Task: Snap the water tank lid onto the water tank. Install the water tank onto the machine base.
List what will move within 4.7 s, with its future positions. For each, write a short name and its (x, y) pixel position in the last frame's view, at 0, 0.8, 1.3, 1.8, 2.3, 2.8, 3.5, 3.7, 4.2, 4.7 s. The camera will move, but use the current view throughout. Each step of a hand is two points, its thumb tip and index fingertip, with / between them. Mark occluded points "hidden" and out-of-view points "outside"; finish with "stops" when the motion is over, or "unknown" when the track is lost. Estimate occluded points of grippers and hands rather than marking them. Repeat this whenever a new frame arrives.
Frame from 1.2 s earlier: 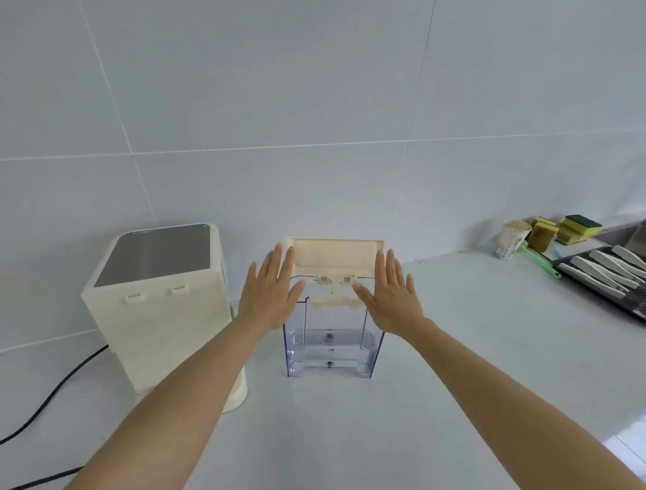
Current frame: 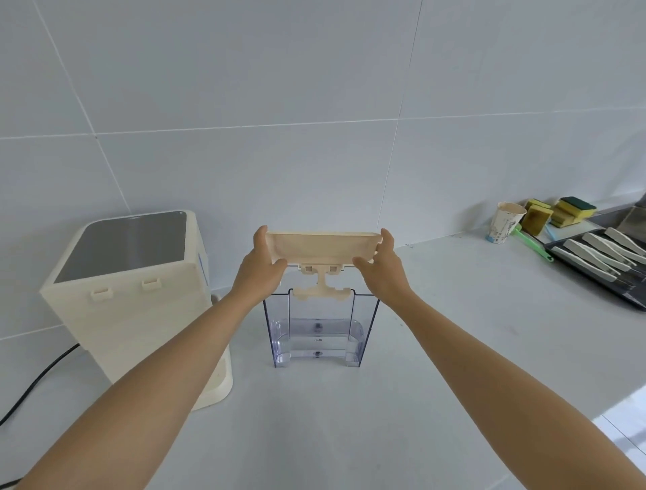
cream water tank lid: (323, 248) (321, 279) (323, 279) (321, 280) (319, 284) (310, 299) (285, 305) stops
clear plastic water tank: (321, 321) (321, 321) (321, 321) (323, 330) (324, 338) (317, 359) (279, 371) (277, 371) (285, 365) (289, 364)
left hand: (282, 257)/(266, 224) (277, 306)/(271, 271) (281, 315)/(272, 270) (302, 329)/(262, 287) (309, 298)/(267, 276) (302, 286)/(293, 274) (288, 288)/(295, 283) (286, 290)/(289, 288) (257, 309)/(226, 298) (294, 363)/(245, 348)
right hand: (358, 256)/(383, 227) (361, 310)/(373, 273) (353, 309)/(375, 272) (362, 267)/(367, 260) (353, 288)/(360, 288) (333, 316)/(345, 329) (273, 330)/(290, 346) (273, 334)/(291, 350) (328, 313)/(336, 278) (319, 324)/(299, 284)

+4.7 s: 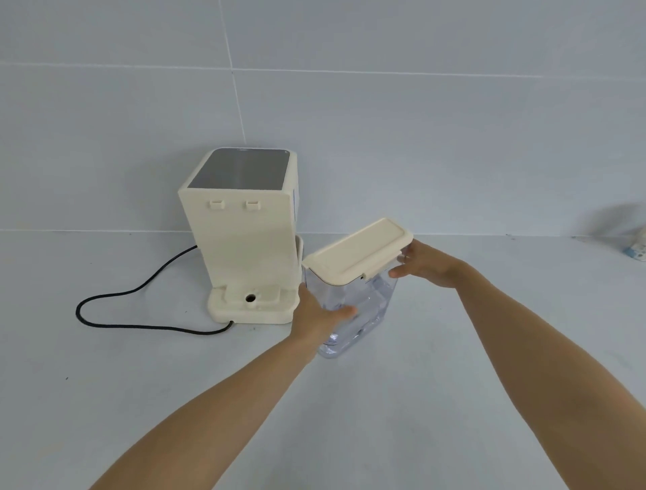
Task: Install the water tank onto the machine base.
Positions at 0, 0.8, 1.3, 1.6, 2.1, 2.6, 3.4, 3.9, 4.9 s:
cream water tank lid: (358, 251) (350, 248) (313, 229) (268, 184) (216, 147) (220, 159) (227, 183) (230, 198) (234, 205)
clear plastic water tank: (352, 305) (346, 301) (310, 284) (265, 249) (216, 213) (214, 223) (221, 242) (226, 251) (230, 259)
left hand: (357, 306)/(316, 282) (340, 299)/(306, 276) (290, 280)/(269, 247) (241, 242)/(228, 208) (193, 205)/(184, 165) (194, 212)/(190, 174) (200, 232)/(199, 198) (206, 244)/(202, 207) (208, 251)/(202, 212)
right hand: (389, 279)/(377, 239) (377, 284)/(363, 245) (333, 263)/(345, 224) (290, 225)/(310, 190) (235, 185)/(270, 155) (235, 199)/(270, 169) (238, 221)/(270, 193) (239, 232)/(272, 202) (242, 241)/(276, 210)

